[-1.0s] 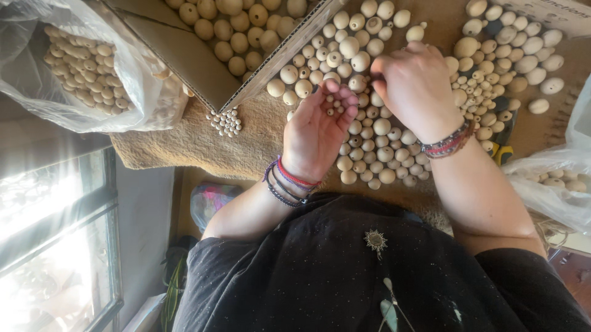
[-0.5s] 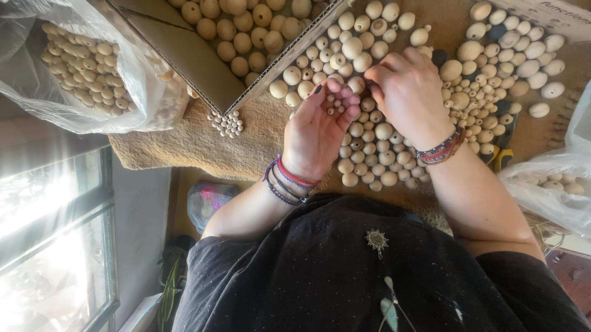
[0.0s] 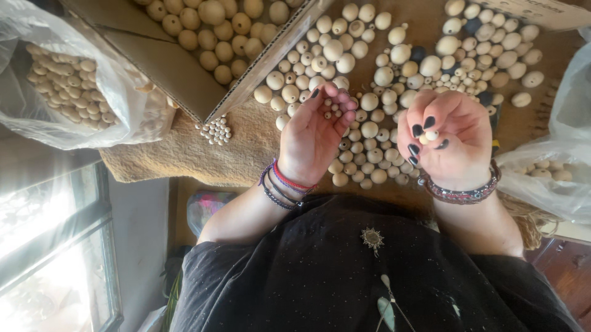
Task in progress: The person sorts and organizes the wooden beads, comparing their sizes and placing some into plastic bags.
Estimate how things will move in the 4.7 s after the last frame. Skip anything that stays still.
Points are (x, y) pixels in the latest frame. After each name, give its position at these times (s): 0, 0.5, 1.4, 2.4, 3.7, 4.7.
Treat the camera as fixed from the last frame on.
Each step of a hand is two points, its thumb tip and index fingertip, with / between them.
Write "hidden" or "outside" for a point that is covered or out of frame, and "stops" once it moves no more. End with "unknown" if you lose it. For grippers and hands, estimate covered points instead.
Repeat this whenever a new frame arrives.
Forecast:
handful of tiny wooden beads: (331, 109) (335, 112) (324, 107) (314, 108) (373, 115) (376, 131)
pair of small wooden beads: (428, 136) (462, 135) hidden hidden hidden hidden
small pale wooden bead: hidden hidden hidden hidden (422, 100) (433, 129)
left hand: (317, 95)/(332, 94) (325, 99)/(339, 98) (309, 91)/(323, 96) (299, 94)/(312, 95) (369, 99)/(393, 85) (372, 116)/(396, 85)
right hand: (433, 139)/(429, 129) (461, 141)/(467, 123) (408, 81)/(408, 81) (357, 92)/(360, 93) (414, 107)/(423, 97) (427, 134)/(433, 121)

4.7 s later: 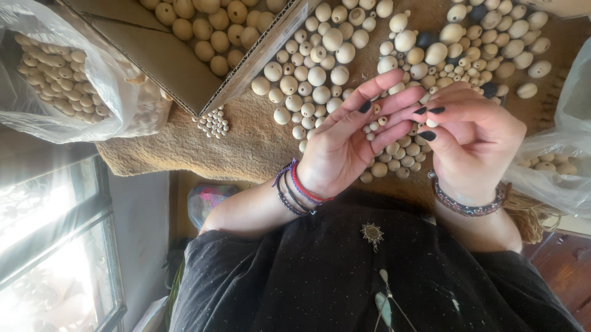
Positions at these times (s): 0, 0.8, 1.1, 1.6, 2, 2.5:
handful of tiny wooden beads: (375, 124) (372, 121) (358, 115) (213, 132) (204, 126) (204, 126)
small pale wooden bead: (432, 122) (412, 115) hidden hidden hidden hidden
left hand: (370, 109)/(395, 76) (365, 107)/(396, 86) (344, 96)/(380, 78) (187, 135)/(195, 116) (150, 141)/(166, 120) (153, 157)/(183, 117)
right hand: (426, 127)/(433, 114) (409, 114)/(418, 104) (435, 94)/(430, 73) (320, 163)/(312, 159) (319, 179)/(308, 173) (337, 173)/(332, 158)

